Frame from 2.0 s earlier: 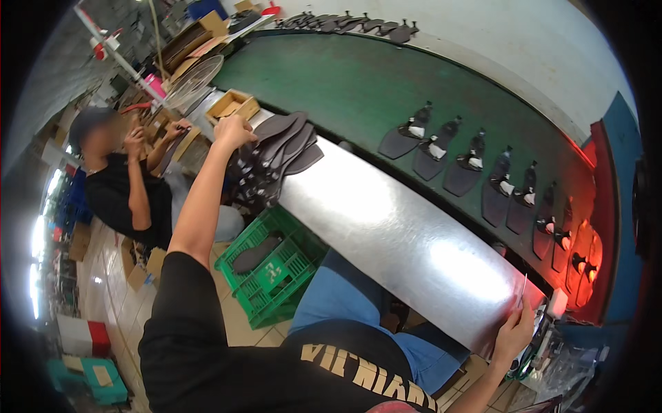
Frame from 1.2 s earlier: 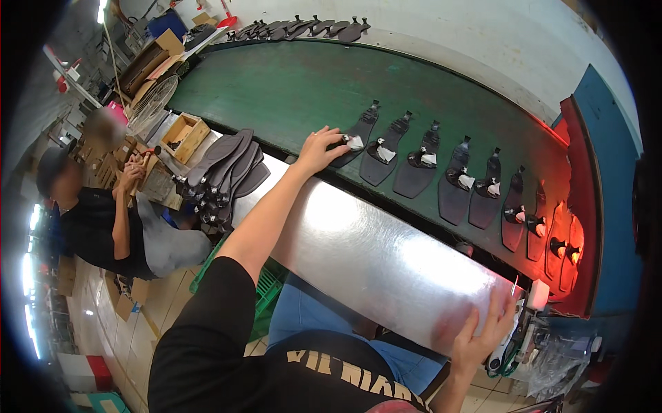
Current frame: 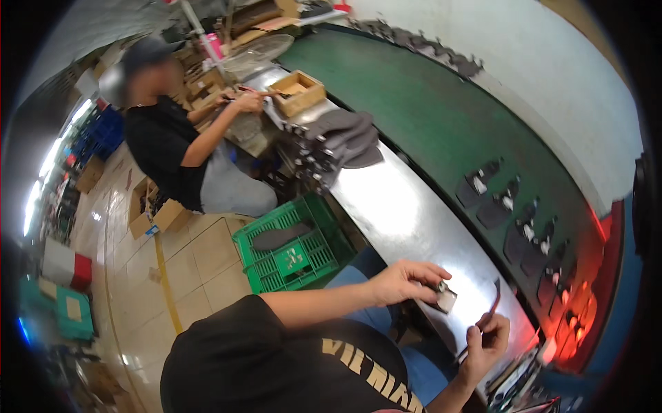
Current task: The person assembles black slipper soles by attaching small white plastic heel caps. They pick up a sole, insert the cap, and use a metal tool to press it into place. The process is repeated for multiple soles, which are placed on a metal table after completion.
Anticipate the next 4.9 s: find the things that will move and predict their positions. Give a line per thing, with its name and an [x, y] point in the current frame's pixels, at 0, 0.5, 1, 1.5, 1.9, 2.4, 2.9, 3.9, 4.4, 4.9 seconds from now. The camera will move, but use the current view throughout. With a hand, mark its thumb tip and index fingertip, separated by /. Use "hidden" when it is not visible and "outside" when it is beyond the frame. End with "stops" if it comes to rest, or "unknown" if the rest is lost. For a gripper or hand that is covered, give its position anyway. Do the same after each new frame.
black slipper sole: [486, 318] [457, 333] [451, 331] [450, 330] [449, 336] [455, 344] [450, 340] [448, 338] [450, 339] [445, 341]
black and white heel piece: [442, 296] [441, 306] [438, 306] [438, 308] [437, 314] [436, 326] [438, 317] [438, 311] [431, 315] [422, 319]
left hand: [432, 298]/[445, 284] [430, 303]/[444, 291] [431, 310]/[446, 297] [431, 311]/[447, 300] [423, 316]/[443, 306] [413, 319]/[442, 322] [424, 314]/[446, 307] [427, 310]/[447, 305] [429, 304]/[437, 306] [428, 317]/[431, 320]
right hand: [469, 327]/[484, 329] [439, 350]/[461, 337] [435, 342]/[459, 320] [437, 341]/[455, 321] [438, 340]/[454, 321] [435, 345]/[452, 327] [437, 336]/[447, 324] [426, 334]/[437, 328] [441, 332]/[454, 322] [433, 332]/[445, 325]

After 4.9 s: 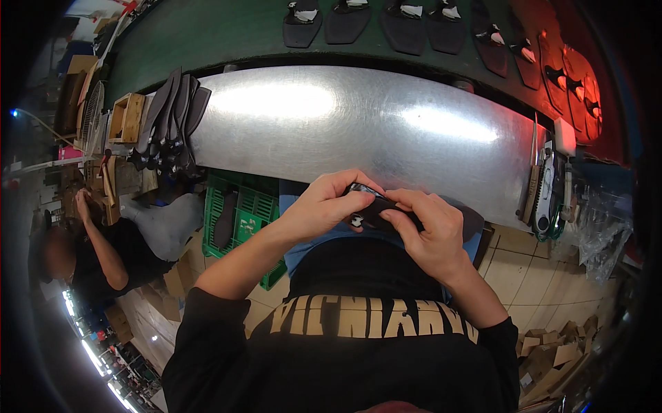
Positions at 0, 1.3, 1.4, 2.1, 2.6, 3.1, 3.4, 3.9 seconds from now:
black slipper sole: [412, 215] [386, 122] [395, 114] [418, 134] [411, 151] [382, 72] [331, 119] [319, 112]
black and white heel piece: [361, 208] [332, 175] [339, 180] [346, 178] [327, 177] [329, 167] [349, 188] [345, 188]
thin metal awl tool: [534, 165] [380, 182] [361, 195] [368, 197] [371, 186] [379, 179] [356, 176] [348, 192]
left hand: [369, 198]/[380, 195] [329, 146]/[350, 147] [338, 145]/[356, 149] [312, 129]/[357, 152] [264, 144]/[348, 163] [291, 114]/[336, 137] [305, 131]/[343, 147] [292, 125]/[347, 145]
right hand: [389, 212]/[395, 195] [400, 207]/[397, 162] [382, 212]/[385, 162] [386, 207]/[381, 172] [389, 203]/[381, 189] [399, 201]/[388, 171] [377, 192]/[361, 163] [365, 209]/[368, 207]

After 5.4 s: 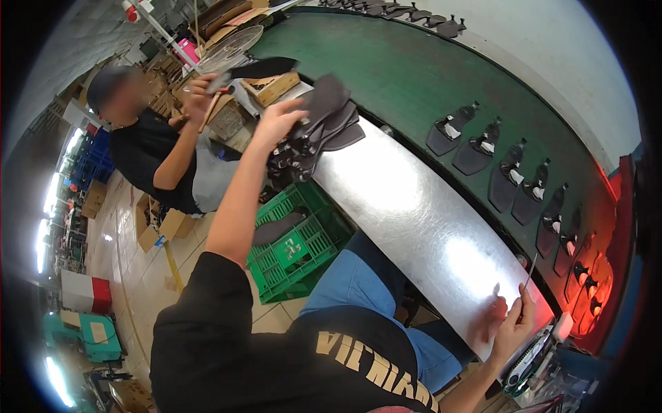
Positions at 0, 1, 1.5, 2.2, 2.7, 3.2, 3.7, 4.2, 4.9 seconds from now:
black slipper sole: [450, 131] [449, 132] [464, 300] [449, 308] [449, 311] [447, 314] [445, 322] [442, 327] [441, 327]
black and white heel piece: [450, 129] [446, 131] [456, 277] [431, 281] [432, 284] [430, 284] [430, 297] stops
thin metal awl tool: [528, 281] [539, 327] stops
left hand: [303, 110]/[303, 102] [446, 137]/[443, 125] [450, 274]/[464, 259] [429, 283]/[443, 267] [432, 290]/[445, 274] [424, 293]/[443, 275] [422, 299]/[446, 288] [416, 300]/[446, 298] [419, 297]/[447, 291]
right hand: [519, 302]/[523, 286] [519, 319]/[526, 307] [498, 316]/[509, 284] [439, 319]/[464, 295] [440, 322]/[459, 301] [444, 320]/[461, 299] [441, 324]/[459, 301] [436, 325]/[454, 304] [432, 324]/[436, 312]

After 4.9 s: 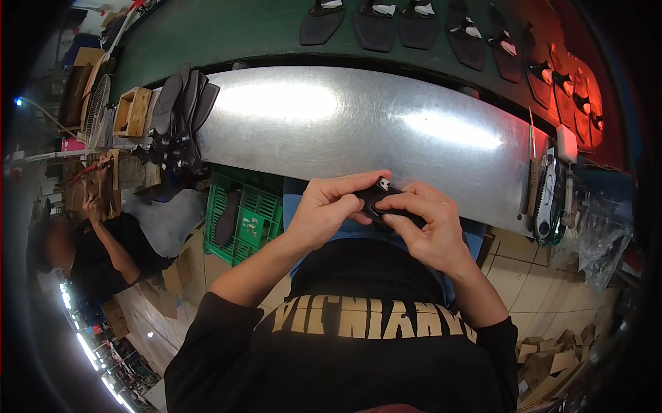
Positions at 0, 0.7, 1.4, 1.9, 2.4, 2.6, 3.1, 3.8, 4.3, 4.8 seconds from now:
black slipper sole: [410, 215] [406, 217] [408, 217] [409, 219] [401, 216] [413, 170] [399, 125] [415, 138] [398, 158] [390, 152]
black and white heel piece: [376, 196] [373, 191] [369, 206] [368, 212] [357, 220] [320, 178] [333, 171] [352, 178] [332, 173] [322, 163]
thin metal awl tool: [533, 159] [533, 159] [533, 159] [533, 159] [533, 159] [533, 159] [502, 129] [398, 163] [387, 177] [337, 230]
left hand: [356, 200]/[383, 174] [361, 197]/[376, 177] [362, 191]/[381, 185] [369, 197]/[385, 194] [372, 206]/[375, 202] [328, 157]/[336, 148] [334, 145]/[350, 143] [342, 138]/[364, 151] [277, 141]/[356, 157] [277, 124]/[330, 150]
right hand: [392, 220]/[386, 205] [383, 223]/[387, 208] [393, 215]/[400, 198] [392, 211]/[401, 207] [389, 214]/[394, 209] [481, 147]/[490, 128] [503, 163]/[504, 140] [404, 196]/[394, 167] [398, 199]/[384, 180] [373, 224]/[362, 217]

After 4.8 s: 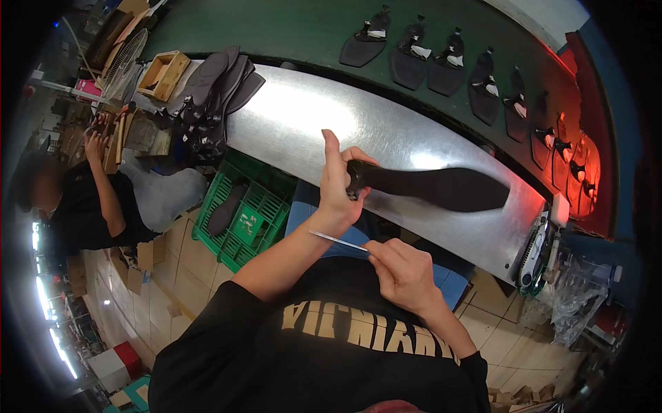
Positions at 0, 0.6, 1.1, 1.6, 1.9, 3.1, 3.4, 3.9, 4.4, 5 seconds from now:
black slipper sole: [429, 187] [357, 131] [365, 128] [265, 54] [186, 74] [210, 76] stops
black slipper sole: [366, 40] [366, 40] [366, 40] [366, 40] [366, 40] [393, 38] [439, 217] [435, 218] [415, 231] [413, 234]
black and white heel piece: [355, 182] [367, 210] [367, 211] [267, 115] [164, 106] hidden hidden hidden hidden hidden
black and white heel piece: [373, 34] [373, 34] [373, 34] [373, 34] [373, 34] [370, 25] [407, 192] [394, 204] [382, 206] [382, 207]
thin metal awl tool: [352, 246] [384, 198] [369, 213] [445, 195] [483, 182] [526, 216] stops
left hand: [323, 133]/[365, 172] [329, 147]/[371, 172] [333, 141]/[376, 175] [261, 57]/[269, 74] [179, 80]/[173, 83] [374, 41]/[368, 33] [396, 196]/[400, 183] [379, 203]/[390, 183] [375, 210]/[385, 186] [377, 216]/[385, 191]
right hand: [387, 247]/[379, 239] [396, 220]/[397, 204] [383, 237]/[384, 231] [450, 216]/[443, 217] [488, 204]/[485, 199] [487, 215]/[494, 194] [474, 222]/[471, 187] [422, 244]/[445, 228] [412, 250]/[424, 219] [409, 252]/[420, 223]

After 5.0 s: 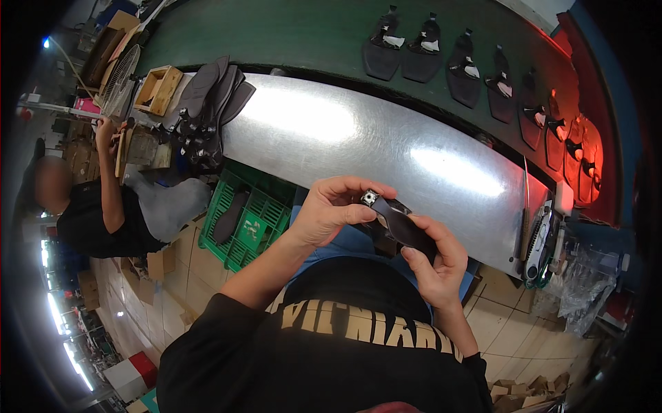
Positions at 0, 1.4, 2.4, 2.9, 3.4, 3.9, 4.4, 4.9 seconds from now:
black slipper sole: [410, 232] [410, 241] [417, 241] [418, 239] [417, 243] [419, 240] stops
black and white heel piece: [375, 208] [376, 221] [384, 220] [389, 217] [388, 214] [389, 211] [377, 223] [377, 235]
left hand: [369, 217]/[377, 191] [367, 233]/[382, 208] [372, 224]/[394, 204] [377, 219]/[397, 195] [376, 223]/[399, 202] [376, 218]/[400, 198] [377, 196]/[394, 206] [386, 219]/[394, 224]
right hand: [405, 251]/[414, 222] [410, 253]/[413, 222] [409, 245]/[412, 217] [409, 239]/[407, 230] [401, 251]/[400, 236] [396, 245]/[404, 235] [403, 236]/[413, 228] [402, 236]/[413, 237]

